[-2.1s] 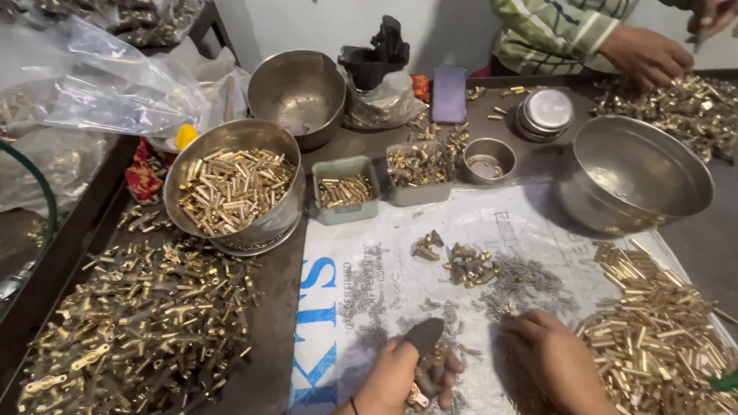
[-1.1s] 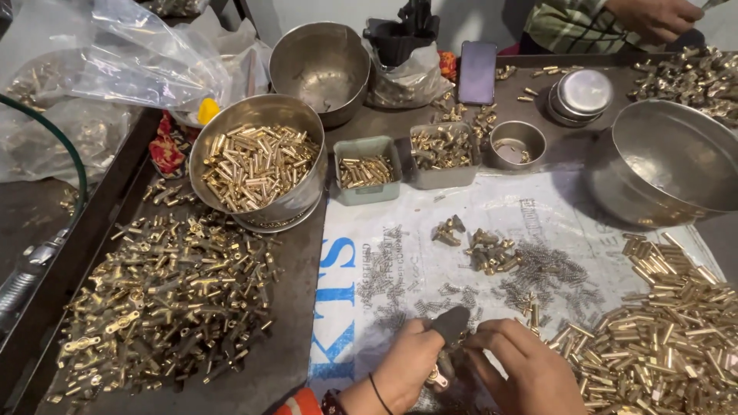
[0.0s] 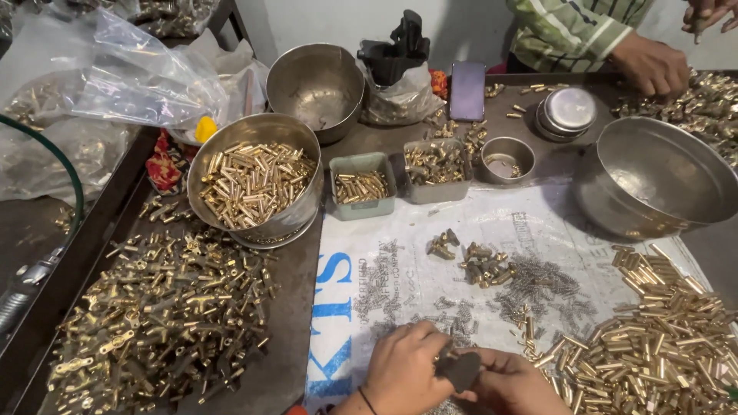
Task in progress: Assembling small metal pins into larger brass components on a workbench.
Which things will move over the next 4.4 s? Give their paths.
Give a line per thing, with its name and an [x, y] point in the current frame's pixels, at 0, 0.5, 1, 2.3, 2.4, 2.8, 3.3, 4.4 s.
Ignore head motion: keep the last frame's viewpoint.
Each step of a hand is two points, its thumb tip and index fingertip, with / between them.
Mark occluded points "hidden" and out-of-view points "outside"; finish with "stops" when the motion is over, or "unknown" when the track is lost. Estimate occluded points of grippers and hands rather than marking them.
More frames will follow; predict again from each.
handful of brass components: [445, 362] [389, 322] [412, 348] [426, 363] [396, 334] [188, 270] hidden hidden
left hand: [463, 385]/[446, 346] [386, 292]/[407, 314] [399, 304]/[424, 335] [425, 320]/[447, 331] [381, 295]/[409, 318] [161, 240]/[178, 238] [177, 272]/[146, 252] [376, 313]/[375, 285]
right hand: [471, 374]/[456, 361] [499, 334]/[488, 317] [523, 342]/[517, 329] [491, 343]/[486, 338] [515, 337]/[508, 336] [491, 353]/[491, 347] [442, 395]/[435, 379] [438, 359]/[436, 343]

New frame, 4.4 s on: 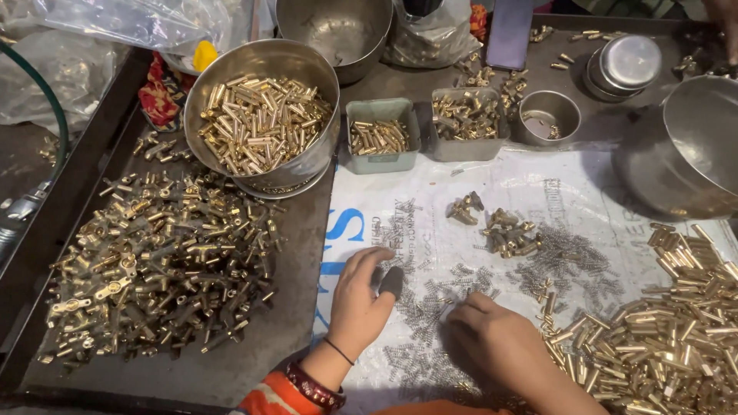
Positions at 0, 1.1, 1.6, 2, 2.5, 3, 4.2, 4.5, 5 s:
brass T-shaped component: hidden [522, 241] [538, 243] [474, 285] [454, 299] [469, 324] [459, 342] [495, 346] [488, 353]
left hand: [388, 283]/[389, 254] [390, 279]/[380, 237] [392, 282]/[383, 231] [482, 319]/[473, 277] [467, 319]/[467, 303] [476, 348]/[480, 333] [457, 365]/[470, 346] [487, 375]/[497, 353] [476, 383]/[483, 372]
right hand: [451, 336]/[450, 319] [541, 242]/[537, 232] [537, 256]/[545, 232] [496, 283]/[499, 265] [480, 266]/[482, 255] [486, 325]/[485, 317] [525, 322]/[516, 307] [530, 349]/[519, 333] [509, 348]/[500, 339]

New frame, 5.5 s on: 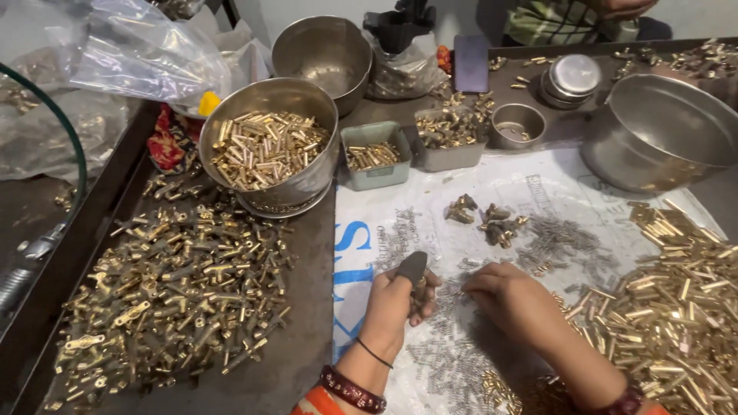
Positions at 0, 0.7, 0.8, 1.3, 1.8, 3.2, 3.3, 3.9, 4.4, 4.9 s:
brass T-shaped component: [419, 295] [436, 303] [438, 307] [445, 319] hidden hidden hidden hidden hidden hidden
brass T-shaped component: hidden hidden hidden [501, 228] [507, 224] [442, 307] [442, 307] [443, 302] [455, 314] [465, 318]
left hand: [418, 269]/[435, 287] [429, 266]/[446, 306] [427, 268]/[445, 306] [436, 298]/[449, 306] [444, 288]/[460, 307] [461, 320]/[462, 307] [457, 322]/[462, 306] [464, 316]/[475, 304] [457, 337]/[471, 321] [456, 348]/[471, 337]
right hand: [476, 298]/[465, 286] [475, 293]/[473, 281] [471, 302]/[465, 288] [459, 317]/[461, 304] [499, 244]/[508, 228] [462, 311]/[461, 297] [463, 312]/[463, 298] [591, 289]/[590, 275] [489, 302]/[481, 294] [484, 307]/[480, 301]

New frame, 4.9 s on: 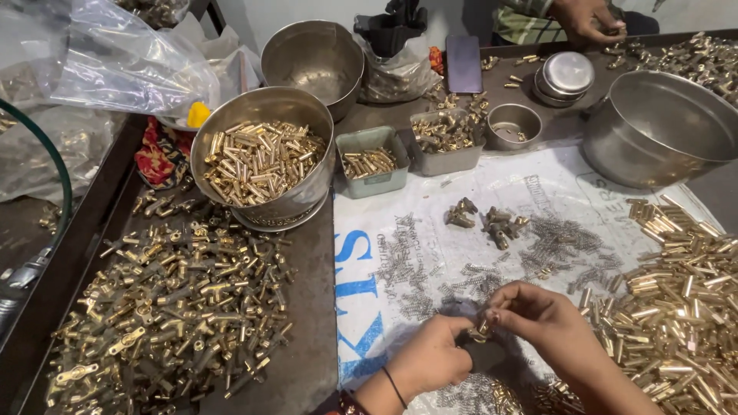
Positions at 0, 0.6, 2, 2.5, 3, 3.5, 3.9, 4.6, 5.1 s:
brass T-shaped component: [480, 331] [451, 338] [450, 325] [455, 338] [449, 323] hidden hidden hidden hidden
brass T-shaped component: hidden hidden hidden hidden [502, 237] [503, 235] [460, 274] [455, 329] [465, 326]
left hand: [470, 360]/[485, 348] [461, 305]/[470, 330] [446, 289]/[468, 320] [450, 313]/[466, 320] [433, 283]/[471, 317] [457, 299]/[467, 334] [447, 299]/[457, 288] [474, 341]/[464, 296] [474, 345]/[478, 318]
right hand: [497, 317]/[492, 311] [541, 296]/[532, 286] [501, 324]/[492, 320] [473, 336]/[476, 319] [504, 299]/[504, 289] [500, 247]/[506, 232] [472, 271]/[466, 263] [469, 338]/[463, 318] [494, 324]/[490, 315]

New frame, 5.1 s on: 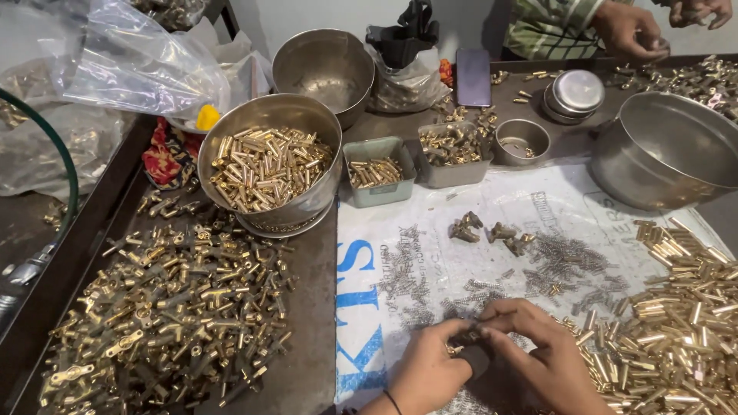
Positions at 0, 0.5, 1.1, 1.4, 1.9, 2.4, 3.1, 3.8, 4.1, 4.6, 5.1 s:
brass T-shaped component: [464, 340] [444, 319] [455, 331] [466, 344] [462, 371] [441, 339] [434, 337] [440, 338] [440, 342] [444, 349] hidden
left hand: [472, 360]/[476, 332] [458, 339]/[465, 329] [458, 351]/[474, 341] [468, 364]/[480, 347] [481, 363]/[489, 357] [443, 309]/[457, 321] [432, 300]/[449, 319] [441, 302]/[456, 324] [437, 300]/[456, 332] [435, 317]/[452, 327] [447, 327]/[458, 329]
right hand: [492, 339]/[489, 330] [637, 307]/[651, 292] [609, 300]/[611, 289] [501, 336]/[492, 327] [491, 352]/[480, 332] [489, 381]/[473, 360] [478, 334]/[472, 320] [499, 300]/[505, 292] [481, 336]/[470, 318] [464, 349]/[460, 330] [493, 290]/[489, 281]

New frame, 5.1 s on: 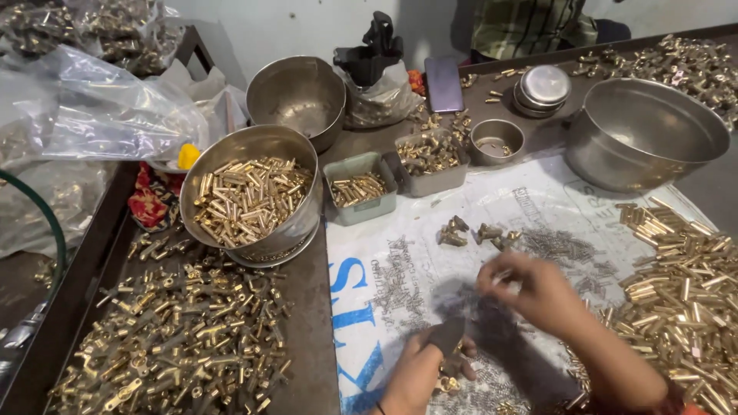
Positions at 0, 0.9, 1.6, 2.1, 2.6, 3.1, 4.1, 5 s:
brass T-shaped component: hidden [437, 322] [194, 319] [507, 413] [508, 396] [529, 346] [575, 322] [497, 334]
left hand: [448, 334]/[460, 335] [445, 329]/[448, 322] [191, 346]/[188, 303] outside/[517, 403] outside/[532, 392] [538, 372]/[532, 341] [573, 341]/[580, 326] [490, 321]/[507, 329]
right hand: [487, 292]/[483, 284] [511, 305]/[500, 290] [516, 309]/[519, 300] [529, 413]/[525, 405] [573, 331]/[560, 314] [576, 313]/[557, 292] [586, 325]/[573, 311] [568, 310]/[564, 296]

